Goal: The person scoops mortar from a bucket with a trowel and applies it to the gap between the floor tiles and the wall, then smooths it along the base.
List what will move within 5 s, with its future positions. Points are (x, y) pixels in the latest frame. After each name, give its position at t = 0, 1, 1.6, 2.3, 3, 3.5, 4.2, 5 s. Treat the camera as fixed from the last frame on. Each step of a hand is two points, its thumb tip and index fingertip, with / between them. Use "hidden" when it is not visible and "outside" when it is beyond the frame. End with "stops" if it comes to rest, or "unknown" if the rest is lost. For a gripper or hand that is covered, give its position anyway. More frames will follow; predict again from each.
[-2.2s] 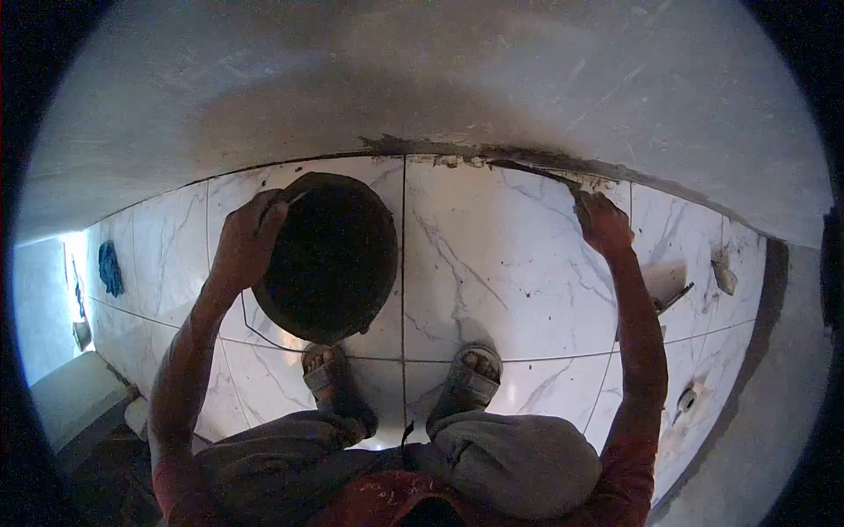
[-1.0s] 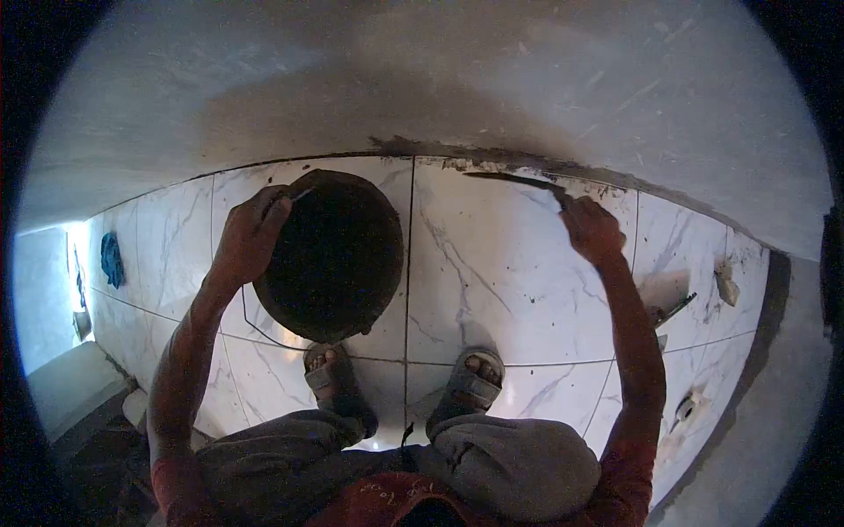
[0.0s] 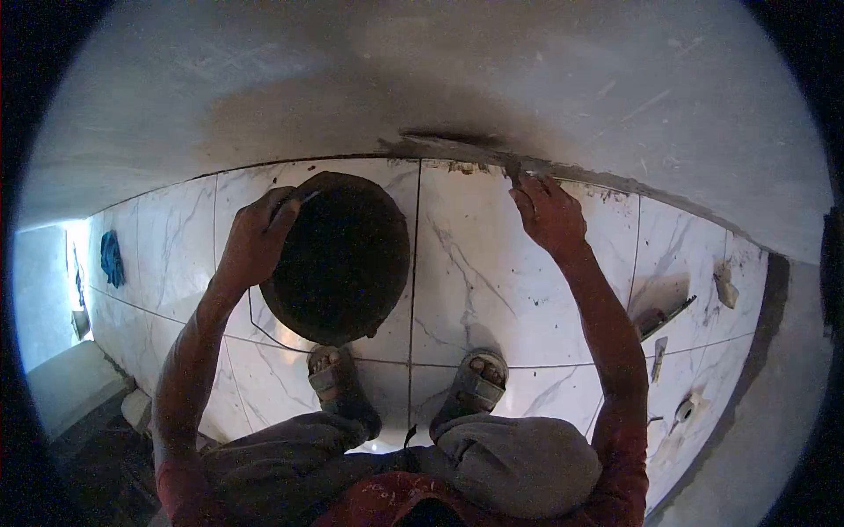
black mortar bucket: (335, 257) (347, 265) (362, 276) (329, 255) (331, 254) (331, 254) (312, 261) (264, 257)
pointed trowel with wooden handle: (472, 152) (392, 265) (412, 307) (458, 183) (471, 157) (480, 179) (306, 301) (306, 301)
rectangular steel finishing trowel: (662, 320) (662, 320) (662, 320) (662, 320) (662, 320) (662, 320) (662, 320) (668, 336)
left hand: (293, 199)/(294, 193) (309, 206)/(307, 201) (341, 220)/(331, 210) (274, 201)/(274, 197) (279, 201)/(279, 197) (281, 198)/(284, 194) (258, 200)/(265, 190) (217, 226)/(223, 210)
right hand: (514, 192)/(521, 175) (444, 297)/(443, 282) (446, 320)/(449, 316) (502, 217)/(497, 196) (518, 199)/(520, 178) (522, 228)/(521, 218) (475, 258)/(458, 252) (661, 328)/(678, 324)

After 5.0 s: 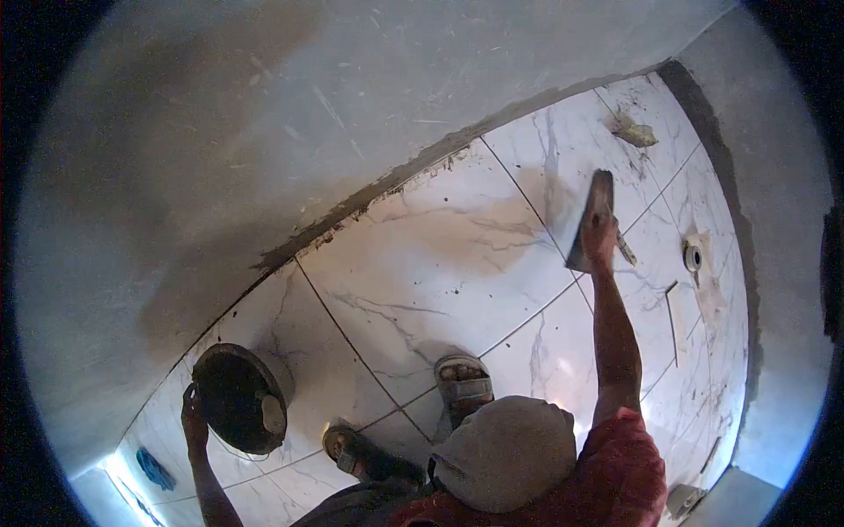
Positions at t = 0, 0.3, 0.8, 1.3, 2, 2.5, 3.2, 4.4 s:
rectangular steel finishing trowel: (591, 221) (518, 203) (456, 163) (432, 207) (435, 198) (427, 202) (416, 176) (447, 178)
left hand: (195, 393)/(194, 380) (184, 391)/(174, 366) (263, 498)/(254, 471) (252, 479)/(246, 443) (257, 489)/(246, 454) (261, 491)/(250, 453) (261, 486)/(253, 453) (261, 479)/(253, 446)
right hand: (590, 218)/(602, 202) (534, 208)/(530, 204) (480, 155)/(464, 154) (463, 203)/(440, 201) (462, 179)/(443, 182) (455, 184)/(438, 184) (445, 173)/(422, 163) (473, 168)/(451, 168)

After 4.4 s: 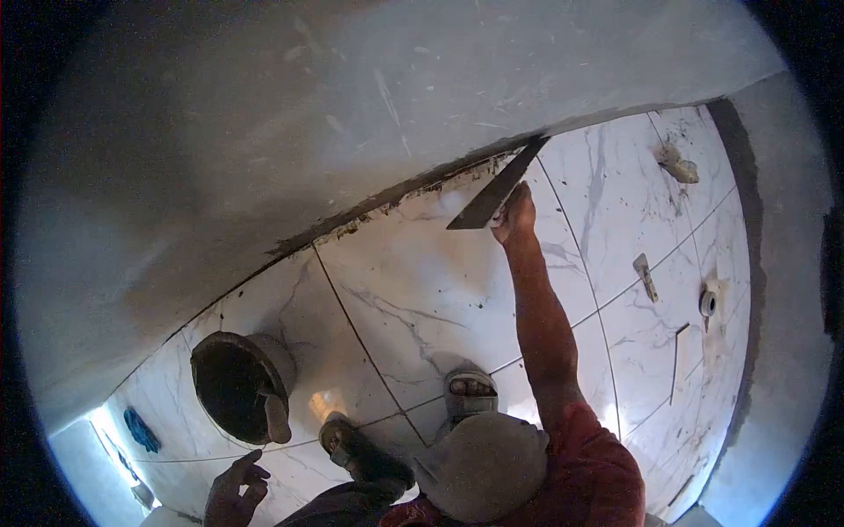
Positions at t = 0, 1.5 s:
rectangular steel finishing trowel: (496, 190) (445, 239)
left hand: (263, 486)/(255, 451) (275, 499)/(263, 461)
right hand: (521, 179)/(498, 174) (472, 227)/(449, 223)

